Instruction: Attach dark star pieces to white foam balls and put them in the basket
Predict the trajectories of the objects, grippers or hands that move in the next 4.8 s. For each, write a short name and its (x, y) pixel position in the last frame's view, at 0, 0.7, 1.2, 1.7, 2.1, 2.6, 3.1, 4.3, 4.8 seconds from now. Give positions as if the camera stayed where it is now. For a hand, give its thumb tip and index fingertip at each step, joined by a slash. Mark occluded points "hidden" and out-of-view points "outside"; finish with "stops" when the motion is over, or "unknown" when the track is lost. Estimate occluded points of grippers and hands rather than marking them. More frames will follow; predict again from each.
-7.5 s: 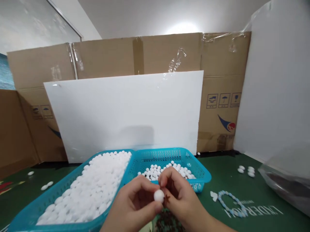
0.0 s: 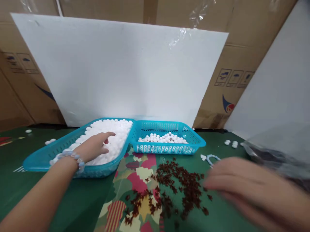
white foam ball: hidden (157, 122) (169, 127) (168, 127) (166, 125) (168, 128) (168, 129) (168, 131) (167, 133)
dark star piece: hidden hidden hidden (182, 127) (180, 124) (177, 127) (174, 128) (174, 129) (171, 133)
left hand: (108, 146)/(114, 135) (158, 129)/(163, 120) (168, 129)/(172, 121) (171, 133)/(174, 122) (168, 129)/(169, 119) (170, 131)/(172, 122) (170, 131)/(174, 124) (169, 134)/(176, 128) (169, 138)/(171, 137)

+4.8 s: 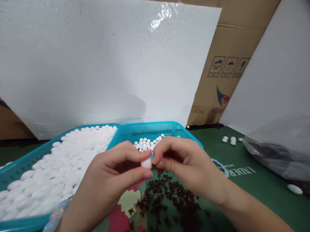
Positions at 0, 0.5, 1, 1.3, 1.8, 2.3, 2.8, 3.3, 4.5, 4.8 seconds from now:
white foam ball: hidden hidden hidden hidden hidden hidden (106, 153) (127, 177) (135, 181) (135, 182)
left hand: (151, 169)/(152, 169) (152, 169)/(147, 172) (133, 144)/(122, 117) (71, 162)/(80, 158) (74, 169)/(71, 178) (81, 177)/(78, 181) (108, 158)/(107, 140) (127, 181)/(131, 167) (137, 180)/(139, 175) (137, 183)/(136, 185)
right hand: (154, 161)/(156, 170) (152, 157)/(155, 158) (146, 143)/(133, 140) (173, 136)/(161, 131) (153, 219)/(149, 216) (156, 211)/(158, 223) (153, 206)/(151, 214) (148, 186)/(146, 189) (153, 181)/(153, 198) (148, 183)/(150, 191)

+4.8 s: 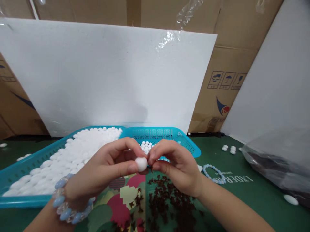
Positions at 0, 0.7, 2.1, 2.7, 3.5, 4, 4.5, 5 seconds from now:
white foam ball: (141, 164) (143, 156) (143, 151) (149, 163) (163, 183) (154, 154) (152, 154) (153, 160)
dark star piece: (150, 166) (149, 157) (150, 153) (156, 165) (157, 157) (158, 151) (158, 151) (161, 160)
left hand: (142, 165)/(142, 165) (144, 156)/(139, 158) (144, 149)/(141, 149) (147, 164)/(149, 174) (161, 185)/(166, 189) (153, 158)/(150, 144) (153, 155)/(155, 146) (151, 161)/(161, 154)
right hand: (151, 163)/(152, 167) (151, 155)/(154, 159) (152, 158)/(151, 159) (151, 168)/(161, 172) (158, 190)/(175, 165) (162, 160)/(160, 166) (156, 158)/(158, 159) (161, 163)/(162, 162)

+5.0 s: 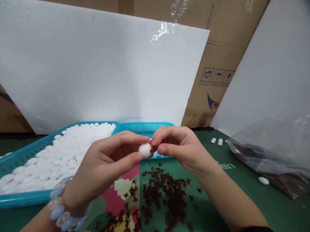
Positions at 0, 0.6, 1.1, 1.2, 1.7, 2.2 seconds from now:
white foam ball: (145, 150) (146, 148) (147, 151) (149, 154) (149, 169) (142, 170)
dark star piece: (153, 150) (152, 148) (151, 150) (153, 154) (156, 168) (150, 166)
left hand: (143, 151)/(153, 144) (147, 149)/(154, 150) (148, 153)/(153, 160) (150, 156)/(154, 163) (153, 172)/(149, 178) (145, 180)/(157, 150)
right hand: (153, 152)/(154, 151) (151, 144)/(156, 153) (152, 145)/(154, 154) (154, 147)/(154, 157) (150, 159)/(152, 169) (152, 166)/(155, 166)

